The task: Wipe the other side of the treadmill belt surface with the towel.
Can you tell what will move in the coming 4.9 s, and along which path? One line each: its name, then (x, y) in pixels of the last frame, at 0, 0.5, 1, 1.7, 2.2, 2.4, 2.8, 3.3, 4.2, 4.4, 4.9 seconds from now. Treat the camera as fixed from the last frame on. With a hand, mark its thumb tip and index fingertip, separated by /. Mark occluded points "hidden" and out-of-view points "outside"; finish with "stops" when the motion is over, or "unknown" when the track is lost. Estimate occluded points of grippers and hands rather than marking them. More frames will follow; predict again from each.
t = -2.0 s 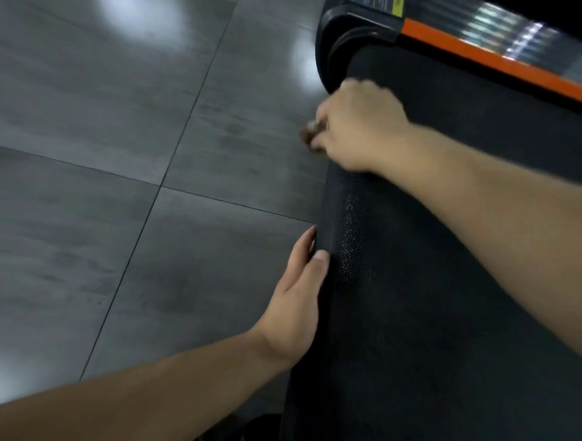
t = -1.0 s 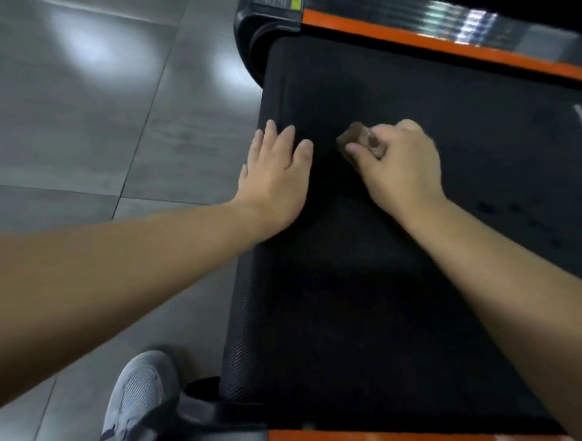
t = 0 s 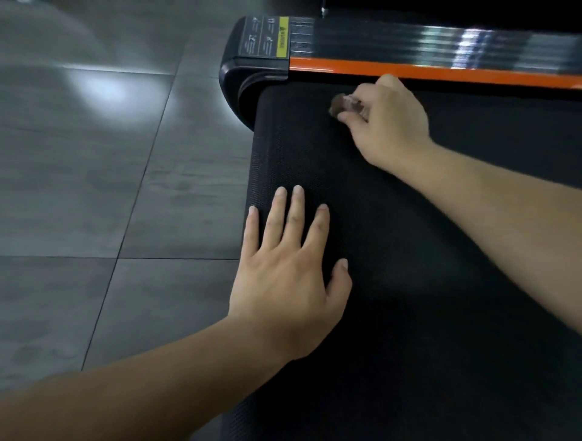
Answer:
small brown towel: (345, 105) (395, 106) (390, 141) (427, 192) (416, 299) (398, 376) (468, 277) (436, 234) (412, 144) (446, 100) (437, 93)
left hand: (341, 257)/(321, 200) (343, 256)/(323, 198) (343, 256)/(321, 199) (337, 252)/(319, 201) (336, 252)/(320, 201) (347, 259)/(337, 208) (383, 222)/(365, 185) (384, 229)/(366, 184) (395, 229)/(367, 184) stops
right hand: (347, 111)/(356, 110) (394, 112)/(407, 112) (390, 139)/(410, 144) (423, 197)/(438, 198) (418, 306)/(429, 296) (407, 394)/(415, 383) (473, 280)/(485, 282) (429, 243)/(450, 245) (412, 152)/(419, 147) (448, 102)/(456, 100) (439, 98)/(439, 92)

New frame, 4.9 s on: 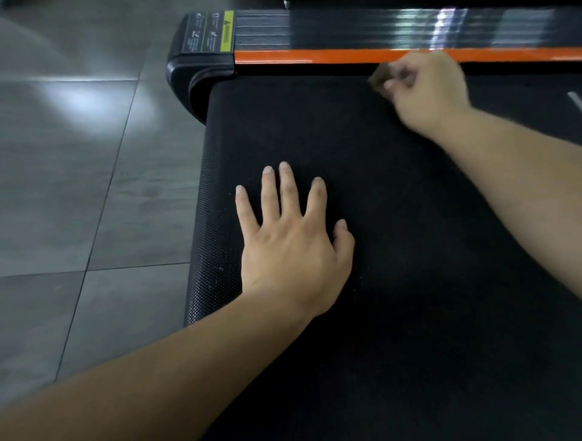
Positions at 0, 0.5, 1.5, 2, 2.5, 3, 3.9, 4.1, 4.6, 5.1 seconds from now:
small brown towel: (384, 77) (380, 124) (483, 290) (506, 338) (556, 219) (496, 242) (482, 173) (491, 112) (439, 102) (422, 96)
left hand: (342, 219)/(315, 174) (344, 219)/(315, 175) (360, 228)/(336, 184) (413, 255)/(380, 203) (413, 259)/(393, 208) (426, 275)/(401, 218) (467, 236)/(424, 190) (477, 236)/(436, 189) stops
right hand: (385, 82)/(387, 76) (371, 132)/(388, 132) (487, 299)/(491, 287) (514, 359)/(505, 338) (548, 227)/(561, 227) (492, 260)/(502, 254) (480, 189)/(483, 178) (492, 116)/(498, 113) (439, 108)/(445, 100) (424, 103)/(429, 95)

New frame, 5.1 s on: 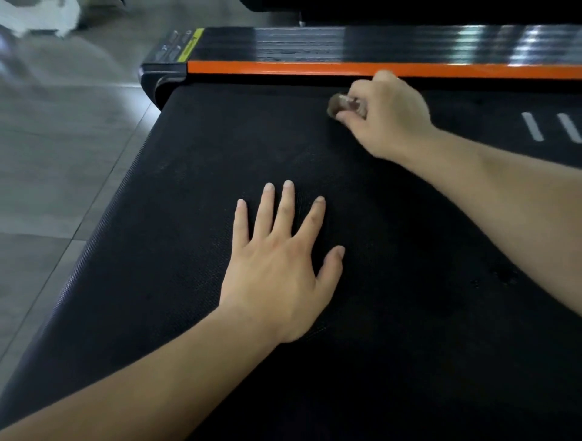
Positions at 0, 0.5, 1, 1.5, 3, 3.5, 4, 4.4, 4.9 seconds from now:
small brown towel: (344, 105) (412, 99) (447, 146) (429, 261) (530, 246) (541, 179) (449, 162) (461, 95) (481, 119)
left hand: (337, 244)/(318, 193) (341, 244)/(320, 191) (339, 246)/(318, 194) (340, 249)/(318, 197) (452, 272)/(426, 218) (464, 277)/(424, 217) (480, 282)/(430, 215) (484, 282)/(430, 216) (482, 281)/(435, 215)
right hand: (342, 113)/(354, 105) (408, 105)/(425, 105) (438, 155)/(459, 158) (421, 280)/(441, 274) (525, 256)/(551, 253) (528, 185)/(549, 183) (446, 170)/(458, 162) (456, 98)/(467, 96) (480, 125)/(494, 121)

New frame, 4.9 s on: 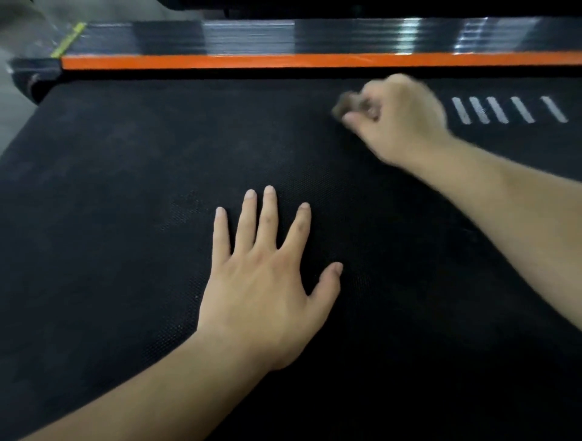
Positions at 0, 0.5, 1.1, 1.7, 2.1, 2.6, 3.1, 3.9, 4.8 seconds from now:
small brown towel: (353, 105) (371, 154) (392, 357) (472, 254) (430, 250) (449, 150) (426, 114) (411, 89) (467, 197)
left hand: (335, 261)/(303, 200) (336, 261)/(304, 198) (336, 264)/(309, 204) (370, 260)/(317, 210) (382, 262)/(354, 207) (387, 263)/(356, 206) (387, 262)/(356, 205) (388, 260)/(359, 202) (383, 262)/(354, 208)
right hand: (351, 112)/(366, 107) (371, 160)/(384, 153) (398, 358)/(419, 362) (472, 263)/(486, 255) (427, 271)/(439, 259) (444, 157)/(459, 151) (417, 121)/(429, 119) (408, 95)/(419, 94) (459, 207)/(475, 209)

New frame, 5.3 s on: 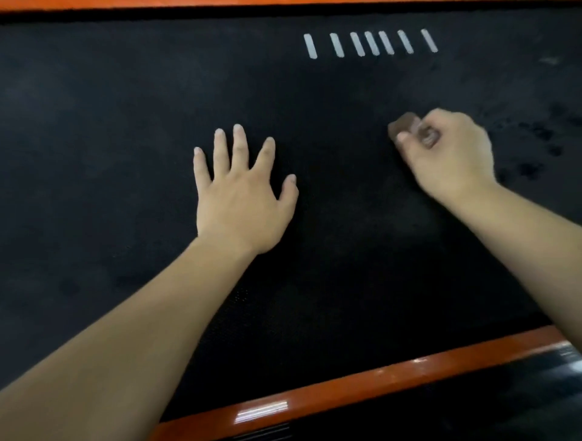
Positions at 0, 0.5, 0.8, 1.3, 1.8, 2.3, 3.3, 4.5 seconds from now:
small brown towel: (409, 128) (389, 226) (398, 247) (436, 141) (433, 90) (388, 107) (391, 22) (479, 136)
left hand: (289, 175)/(265, 136) (322, 169)/(297, 142) (328, 167)/(298, 143) (355, 152)/(317, 126) (376, 154)/(343, 126) (378, 152)/(344, 124) (381, 152)/(347, 122) (374, 156)/(344, 127)
right hand: (399, 134)/(413, 141) (394, 240)/(398, 231) (410, 261)/(409, 248) (435, 146)/(446, 142) (425, 97)/(440, 96) (384, 119)/(397, 112) (389, 29)/(396, 26) (478, 141)/(485, 142)

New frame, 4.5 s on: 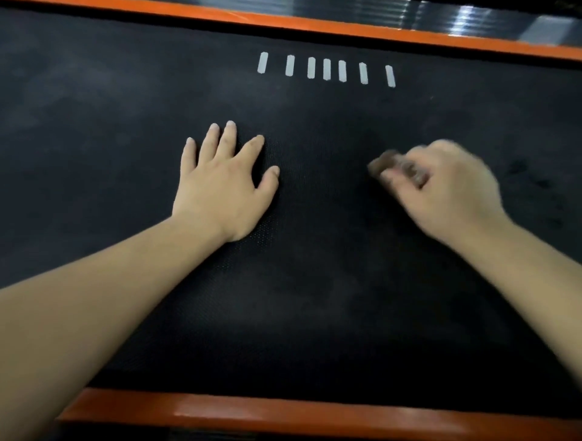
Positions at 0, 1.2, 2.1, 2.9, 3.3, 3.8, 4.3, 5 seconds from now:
small brown towel: (393, 166) (401, 227) (371, 146) (409, 61) (380, 54) (447, 69) (440, 137) (470, 202)
left hand: (271, 165)/(257, 134) (337, 179)/(319, 152) (353, 179)/(334, 146) (378, 161)/(352, 127) (378, 161)/(351, 126) (377, 162)/(351, 128) (373, 167)/(349, 133) (372, 167)/(351, 133)
right hand: (386, 170)/(404, 176) (395, 238)/(418, 235) (370, 151)/(384, 148) (402, 67)/(412, 69) (380, 60)/(389, 60) (444, 73)/(457, 80) (431, 144)/(452, 148) (461, 203)/(479, 210)

